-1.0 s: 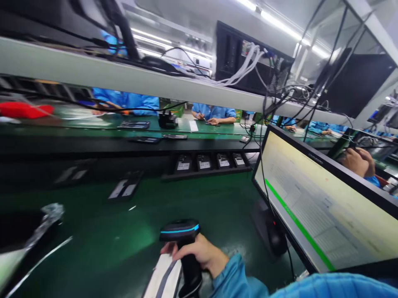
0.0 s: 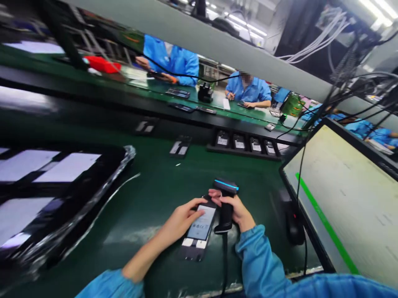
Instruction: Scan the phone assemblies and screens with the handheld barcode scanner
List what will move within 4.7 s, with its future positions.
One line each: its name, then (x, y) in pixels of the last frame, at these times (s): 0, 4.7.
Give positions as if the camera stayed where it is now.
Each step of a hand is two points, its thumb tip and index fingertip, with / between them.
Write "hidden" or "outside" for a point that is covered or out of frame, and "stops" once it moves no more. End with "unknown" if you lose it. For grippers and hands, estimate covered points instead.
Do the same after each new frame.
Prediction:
black handheld barcode scanner: (226, 197) (226, 205)
black phone assembly: (199, 232) (212, 144)
black phone assembly: (180, 147) (211, 196)
flat white rectangular panel: (201, 223) (213, 147)
left hand: (205, 207)/(207, 201) (204, 175)/(202, 186)
right hand: (221, 198)/(217, 192) (209, 220)/(212, 223)

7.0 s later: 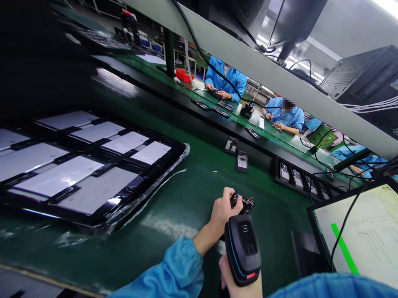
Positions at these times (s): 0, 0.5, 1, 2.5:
black handheld barcode scanner: hidden (257, 235) hidden (248, 225)
black phone assembly: (239, 209) (226, 232) hidden (223, 240)
flat white rectangular panel: hidden hidden (89, 168) (217, 197)
left hand: (240, 197)/(235, 195) (239, 214)/(237, 199) (80, 174)/(87, 164) (221, 195)/(221, 185)

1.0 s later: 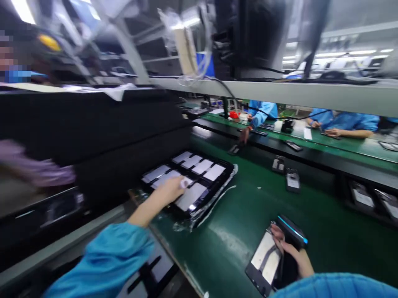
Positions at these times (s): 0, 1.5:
flat white rectangular panel: (185, 182) (260, 212)
left hand: (182, 186)/(185, 180) (263, 210)/(263, 200)

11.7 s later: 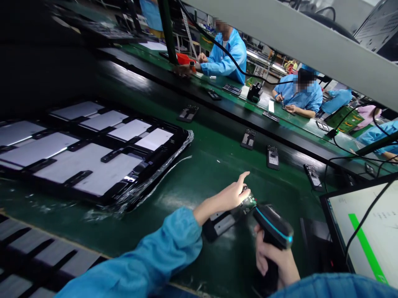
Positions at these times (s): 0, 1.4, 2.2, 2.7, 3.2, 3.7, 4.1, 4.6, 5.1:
black handheld barcode scanner: (272, 232) (269, 230) (272, 226) (269, 218) (269, 221) (270, 225) (269, 229) stops
black phone assembly: (228, 217) (227, 213) (228, 219) (225, 211) stops
left hand: (247, 191)/(248, 174) (246, 191)/(246, 178) (248, 201)/(250, 184) (245, 217)/(247, 199) stops
right hand: (259, 241)/(257, 230) (257, 237)/(257, 228) (262, 231)/(260, 223) (258, 216)/(262, 229) (259, 220)/(261, 234) (261, 223)/(260, 236) (260, 225)/(260, 237) (262, 223)/(260, 231) (262, 222)/(260, 231)

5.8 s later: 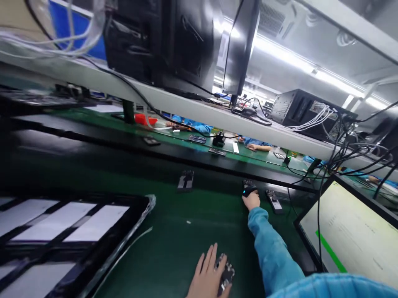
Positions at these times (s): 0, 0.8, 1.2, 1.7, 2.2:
black handheld barcode scanner: (250, 190) (241, 225) (232, 259) (233, 264) (235, 270)
black phone assembly: (223, 277) (180, 280) stops
black phone assembly: (248, 184) (252, 252) stops
left hand: (222, 281)/(223, 255) (205, 282)/(211, 254) (207, 278)/(210, 254) (206, 277)/(210, 253) (207, 278)/(211, 251)

